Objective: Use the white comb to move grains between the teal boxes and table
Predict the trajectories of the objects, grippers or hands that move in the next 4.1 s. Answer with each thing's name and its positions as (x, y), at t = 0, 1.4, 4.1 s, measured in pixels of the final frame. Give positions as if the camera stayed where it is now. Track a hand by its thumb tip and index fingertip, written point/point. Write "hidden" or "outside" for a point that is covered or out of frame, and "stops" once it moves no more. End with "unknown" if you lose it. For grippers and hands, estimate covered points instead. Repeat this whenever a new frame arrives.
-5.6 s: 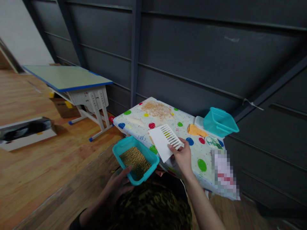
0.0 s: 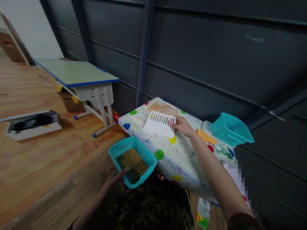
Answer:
white slotted plastic comb: (160, 124) (179, 121) (183, 120)
right hand: (168, 125)/(171, 123) (185, 122)/(187, 124) (188, 121)/(190, 123)

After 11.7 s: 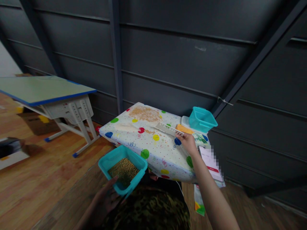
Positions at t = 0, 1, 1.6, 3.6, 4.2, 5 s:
white slotted plastic comb: (169, 130) (167, 132) (168, 131) (169, 143) (168, 144) (162, 140)
right hand: (175, 134)/(179, 140) (172, 134)/(177, 141) (175, 134)/(178, 141) (168, 148)/(176, 142) (169, 149)/(176, 142) (167, 144)/(171, 137)

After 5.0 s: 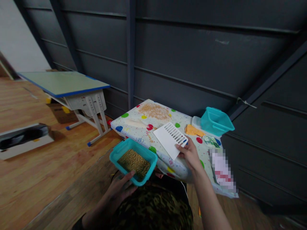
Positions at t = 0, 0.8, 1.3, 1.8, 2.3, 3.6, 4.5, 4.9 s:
white slotted plastic comb: (170, 139) (168, 134) (164, 139) (162, 140) (174, 129) (166, 126) (172, 131) (168, 142)
right hand: (175, 144)/(180, 137) (174, 139)/(177, 132) (171, 143)/(174, 137) (169, 144)/(172, 138) (179, 135)/(184, 130) (174, 131)/(176, 132) (178, 137)/(181, 130) (174, 145)/(180, 137)

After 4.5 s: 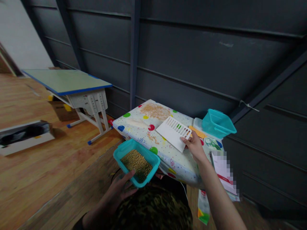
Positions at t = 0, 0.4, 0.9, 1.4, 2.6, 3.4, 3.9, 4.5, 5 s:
white slotted plastic comb: (174, 132) (169, 143) (167, 145) (166, 136) (174, 129) (175, 130) (172, 131) (165, 140) (173, 134)
right hand: (179, 138)/(183, 131) (176, 146)/(181, 138) (173, 150)/(179, 142) (171, 141)/(177, 133) (180, 134)/(185, 126) (182, 135)/(183, 133) (180, 136)/(181, 135) (170, 144)/(172, 141) (178, 140)/(180, 137)

